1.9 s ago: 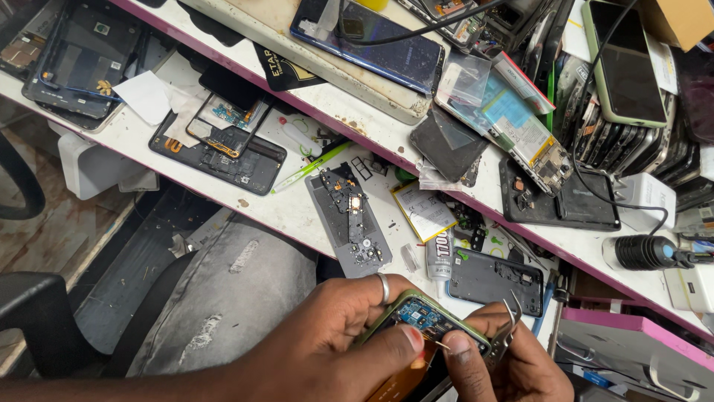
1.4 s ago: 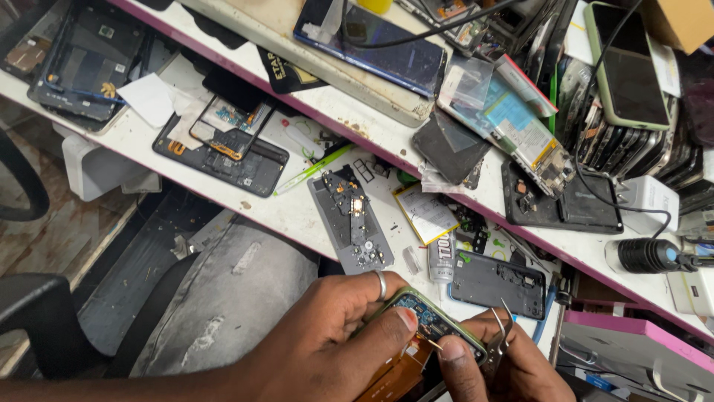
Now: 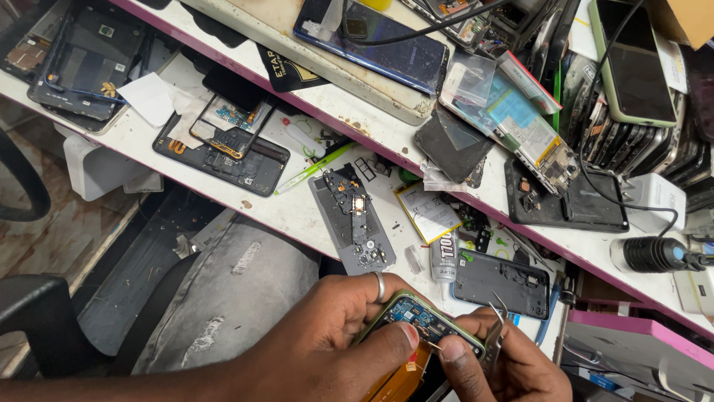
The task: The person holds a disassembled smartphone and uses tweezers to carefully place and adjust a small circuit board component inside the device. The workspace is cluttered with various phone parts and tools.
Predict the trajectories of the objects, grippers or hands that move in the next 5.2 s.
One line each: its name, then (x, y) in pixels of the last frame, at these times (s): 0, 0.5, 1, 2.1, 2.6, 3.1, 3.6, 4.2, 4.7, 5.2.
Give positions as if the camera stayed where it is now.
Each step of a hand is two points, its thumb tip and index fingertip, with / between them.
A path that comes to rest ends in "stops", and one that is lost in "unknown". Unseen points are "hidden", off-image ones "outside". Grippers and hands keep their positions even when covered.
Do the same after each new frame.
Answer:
curved metal tweezers: (493, 342) (493, 344) (499, 343) (498, 339) (498, 345) (496, 359) (503, 350) (504, 343) (500, 339) (501, 345)
left hand: (415, 339)/(440, 344) (414, 334)/(437, 339) (417, 341)/(442, 346) (420, 326)/(438, 333) (426, 324)/(439, 336) (414, 324)/(431, 338) (424, 328)/(439, 342) (423, 330)/(446, 338) stops

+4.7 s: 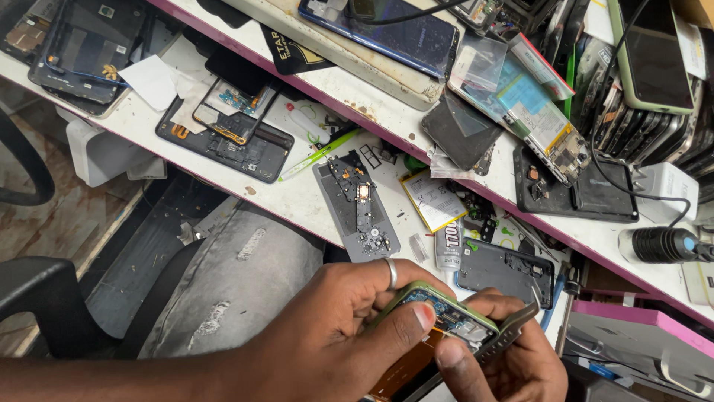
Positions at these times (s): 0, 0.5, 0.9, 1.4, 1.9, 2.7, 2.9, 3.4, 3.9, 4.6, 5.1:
green disassembled smartphone: (426, 347) (427, 351) (423, 346) (425, 347) (427, 343) (423, 341) (427, 338) (452, 333) (453, 332) (451, 329) (448, 327)
curved metal tweezers: (508, 332) (508, 337) (503, 329) (501, 331) (493, 328) (499, 327) (504, 331) (521, 342) (516, 341) (503, 334) (501, 343)
left hand: (429, 320)/(457, 326) (433, 324)/(452, 322) (428, 314)/(460, 317) (433, 321)/(456, 323) (429, 325)/(443, 309) (428, 315)/(446, 310) (427, 325)/(448, 308) (435, 347)/(473, 317) (440, 348)/(470, 320) (438, 348)/(453, 316) (435, 339)/(452, 306)
right hand: (450, 340)/(461, 314) (453, 333)/(470, 320) (442, 319)/(454, 309) (450, 324)/(459, 310) (448, 321)/(455, 312) (446, 329)/(457, 303) (440, 337)/(459, 309) (455, 342)/(476, 322) (457, 337)/(474, 318) (445, 339)/(471, 318) (445, 330)/(465, 316)

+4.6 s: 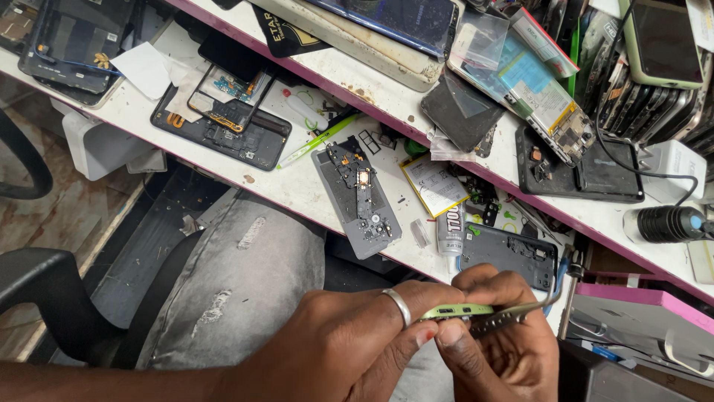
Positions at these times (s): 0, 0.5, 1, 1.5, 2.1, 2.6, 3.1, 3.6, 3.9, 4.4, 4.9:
green disassembled smartphone: (451, 315) (448, 313) (426, 328) (420, 329) (414, 323) (419, 324) (423, 313) (428, 312) (428, 313) (437, 315) (451, 320)
curved metal tweezers: (504, 319) (502, 328) (505, 317) (506, 310) (502, 295) (505, 294) (556, 298) (450, 304) (451, 306) (465, 303) (464, 315)
left hand: (437, 334)/(452, 302) (434, 326)/(451, 291) (423, 309)/(441, 292) (421, 311)/(450, 300) (412, 305)/(431, 246) (399, 310)/(419, 239) (404, 294)/(427, 237) (411, 297)/(425, 252) (415, 306)/(431, 256) (419, 329)/(439, 263) (419, 305)/(440, 273)
right hand: (445, 325)/(472, 304) (445, 317)/(465, 302) (450, 308)/(457, 291) (458, 305)/(455, 286) (462, 297)/(456, 284) (467, 302)/(455, 288) (534, 306)/(540, 274) (454, 312)/(472, 304) (459, 317)/(471, 310) (476, 315)/(488, 310) (468, 325)/(487, 319)

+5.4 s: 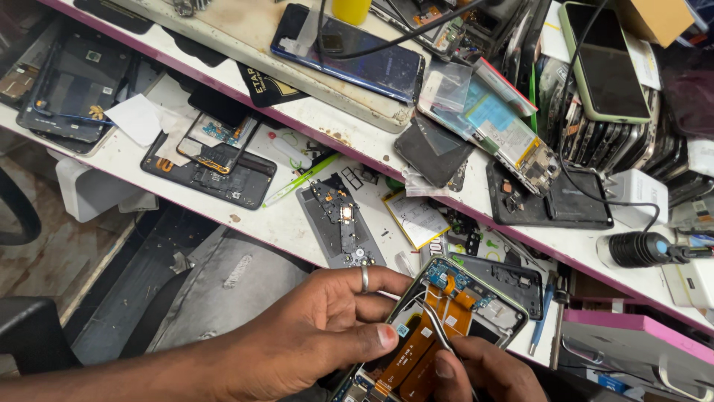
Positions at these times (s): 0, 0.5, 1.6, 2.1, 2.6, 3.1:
curved metal tweezers: (443, 337) (454, 336) (459, 333) (460, 337) (467, 336) (470, 334)
left hand: (393, 330)/(418, 300) (394, 343)/(425, 307) (391, 344)/(423, 305) (391, 342)/(422, 303) (388, 351)/(423, 309) (393, 349)/(424, 310)
right hand: (440, 347)/(446, 350) (448, 341)/(456, 345) (457, 340)/(469, 339) (464, 346)/(474, 344) (471, 346)/(486, 340) (473, 352)/(475, 346)

